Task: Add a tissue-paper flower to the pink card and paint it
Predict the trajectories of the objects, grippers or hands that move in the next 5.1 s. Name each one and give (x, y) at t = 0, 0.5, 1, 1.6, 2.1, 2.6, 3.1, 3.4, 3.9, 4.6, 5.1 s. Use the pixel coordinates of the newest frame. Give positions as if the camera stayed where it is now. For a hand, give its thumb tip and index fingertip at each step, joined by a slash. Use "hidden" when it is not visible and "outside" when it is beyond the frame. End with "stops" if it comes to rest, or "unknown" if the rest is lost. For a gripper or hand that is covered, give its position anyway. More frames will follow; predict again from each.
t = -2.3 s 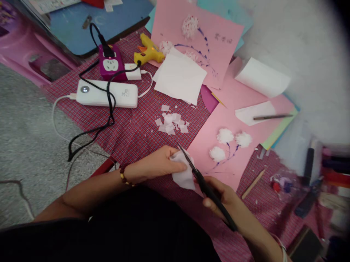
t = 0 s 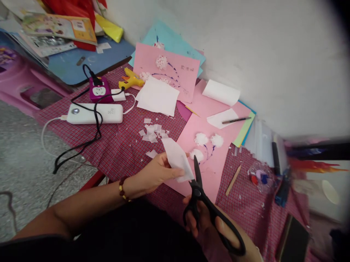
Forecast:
black-handled scissors: (204, 202) (202, 198) (200, 200) (198, 196) (198, 195) (196, 191) (200, 194) (194, 193) (189, 171) (191, 156) (188, 157)
wide white tissue strip: (177, 159) (175, 150) (172, 155) (178, 167) (179, 167) (179, 173) (162, 158) (158, 153) (163, 139) (161, 132) (161, 130)
left hand: (188, 173)/(185, 160) (178, 152)/(182, 146) (177, 156)/(179, 145) (181, 167)/(183, 154) (181, 161)/(184, 161) (182, 165)/(182, 175) (173, 152)/(170, 154) (166, 161)/(168, 152) (167, 149)/(177, 139) (163, 135)/(161, 137) (168, 130)/(166, 134)
right hand: (219, 220)/(186, 204) (207, 216)/(188, 201) (211, 218)/(186, 201) (210, 212)/(185, 200) (202, 207)/(186, 200) (208, 203)/(185, 207) (213, 209)/(188, 194) (194, 207)/(183, 192) (184, 178)/(178, 170) (189, 158)/(182, 158) (188, 162)/(180, 165)

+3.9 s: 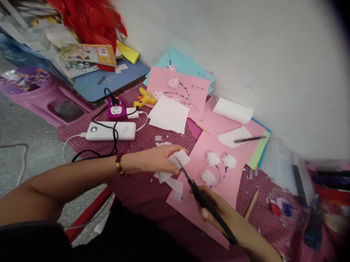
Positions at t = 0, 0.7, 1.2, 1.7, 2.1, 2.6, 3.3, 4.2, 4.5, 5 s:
black-handled scissors: (202, 199) (203, 180) (201, 182) (200, 181) (197, 181) (197, 175) (194, 178) (205, 183) (199, 184) (201, 184)
wide white tissue strip: (175, 162) (173, 153) (173, 151) (170, 139) (172, 154) (173, 152) (173, 151) (157, 142) hidden hidden
narrow white tissue strip: (174, 186) (174, 186) (174, 186) (174, 186) (174, 186) (174, 186) (174, 186) (174, 186) (172, 184) (171, 162)
left hand: (179, 174)/(188, 161) (176, 157)/(173, 158) (180, 152)/(178, 155) (178, 138)/(177, 140) (179, 153)/(175, 156) (178, 153)/(174, 157) (174, 152)/(169, 157) (161, 143)/(160, 143) (167, 181)/(170, 178) (172, 169)/(170, 165)
right hand: (198, 209)/(190, 195) (203, 184)/(193, 181) (202, 190)/(191, 189) (202, 188)/(190, 185) (197, 189)/(188, 188) (194, 179)/(189, 180) (194, 186)/(185, 185) (209, 192)/(190, 187) (206, 190)/(193, 196) (205, 194)/(193, 195)

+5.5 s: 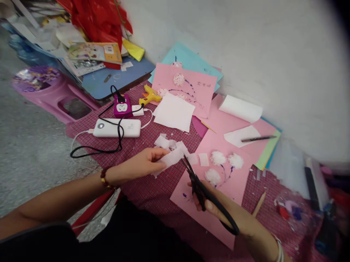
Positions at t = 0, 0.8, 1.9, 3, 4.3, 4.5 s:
black-handled scissors: (202, 191) (201, 191) (194, 186) (189, 186) (186, 189) (193, 204)
narrow white tissue strip: (172, 158) (171, 153) (173, 160) (166, 163) (166, 160) hidden
left hand: (169, 168)/(174, 164) (171, 156)/(168, 161) (176, 161)/(175, 165) (170, 165)/(167, 168) (167, 163)/(162, 169) (164, 160)/(159, 164)
right hand: (202, 203)/(189, 190) (207, 208)/(190, 191) (197, 198)/(184, 189) (195, 202)/(186, 198) (189, 205)/(180, 193) (194, 224)/(183, 200)

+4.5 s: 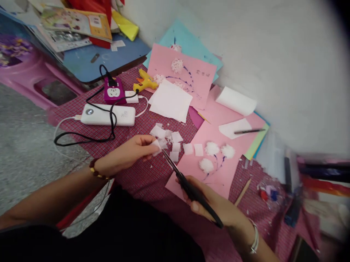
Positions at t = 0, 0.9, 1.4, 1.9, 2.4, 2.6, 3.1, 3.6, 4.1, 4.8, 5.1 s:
black-handled scissors: (191, 190) (243, 226) (255, 237) stops
white tissue square: (157, 147) (197, 149) (199, 162) (190, 170) (189, 179) (185, 173) (185, 173) hidden hidden hidden hidden
white tissue square: (188, 149) (188, 149) (188, 149) (188, 149) (188, 149) (188, 149) (194, 157) (187, 170) (189, 171) (185, 176) (174, 177)
left hand: (160, 149)/(155, 154) (204, 158)/(197, 156) (201, 169)/(199, 164) (190, 182)/(196, 168) (168, 163)/(174, 162) (181, 150)/(184, 149) (191, 154)/(190, 158) (190, 165)/(193, 164) (186, 176)/(194, 167) (164, 168)/(172, 159) (168, 176)/(177, 171)
right hand: (190, 208)/(179, 187) (242, 237)/(246, 217) (238, 228)/(238, 217) (194, 177)/(195, 182) (190, 185)/(192, 190) (188, 183)/(186, 182) (202, 167)/(199, 161) (187, 173)/(186, 168) (190, 173)/(187, 170) (190, 172)/(187, 169) (179, 179)/(178, 176)

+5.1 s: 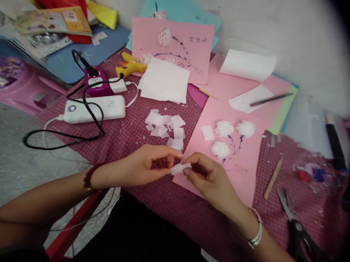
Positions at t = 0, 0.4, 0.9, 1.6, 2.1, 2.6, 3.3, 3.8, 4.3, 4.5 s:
white tissue square: (180, 169) (190, 164) (191, 157) hidden hidden hidden hidden hidden hidden hidden
white tissue square: (177, 122) (179, 124) (194, 142) (195, 155) (198, 153) (194, 150) (193, 152) (197, 158) (203, 156) (197, 152)
left hand: (171, 169)/(182, 161) (171, 133)/(178, 134) (194, 140)/(188, 146) (195, 154)/(185, 160) (194, 154)/(193, 159) (185, 149)/(186, 151) (187, 156)/(197, 149) (195, 153)/(188, 163) (201, 155)/(204, 152) (187, 149)/(186, 149)
right hand: (186, 170)/(184, 166) (201, 165)/(193, 164) (198, 157)/(195, 148) (197, 157)/(194, 165) (195, 156)/(192, 165) (198, 155)/(194, 162) (196, 159)/(193, 165) (206, 155)/(199, 155) (203, 154)/(197, 160) (203, 152)/(198, 158)

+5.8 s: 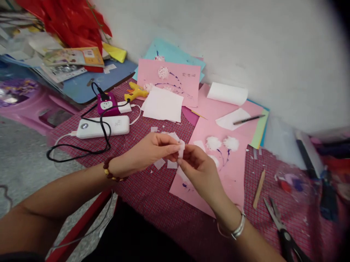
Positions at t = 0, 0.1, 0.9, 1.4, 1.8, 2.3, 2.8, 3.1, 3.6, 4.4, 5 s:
white tissue square: (181, 149) (181, 151) (188, 161) (185, 164) (190, 164) (185, 170) hidden hidden hidden hidden hidden
white tissue square: hidden hidden (171, 140) (171, 140) (171, 140) (176, 138) (183, 143) (186, 150) (186, 152) (184, 162) (187, 169)
left hand: (181, 150)/(180, 155) (181, 153)/(181, 155) (186, 168)/(188, 167) (187, 162)/(186, 167) (158, 152)/(156, 156) (175, 140)/(172, 138) (185, 141)/(177, 141) (188, 147)/(179, 148) (183, 150)/(184, 152) (144, 127)/(145, 132) (198, 146)/(197, 149)
right hand: (178, 160)/(176, 150) (179, 160)/(176, 151) (193, 157)/(187, 165) (192, 162)/(186, 162) (198, 161)/(193, 162) (198, 161)/(187, 155) (188, 151)/(186, 150) (189, 152)/(187, 156) (188, 154)/(189, 160) (191, 169)/(187, 172) (208, 177)/(207, 184)

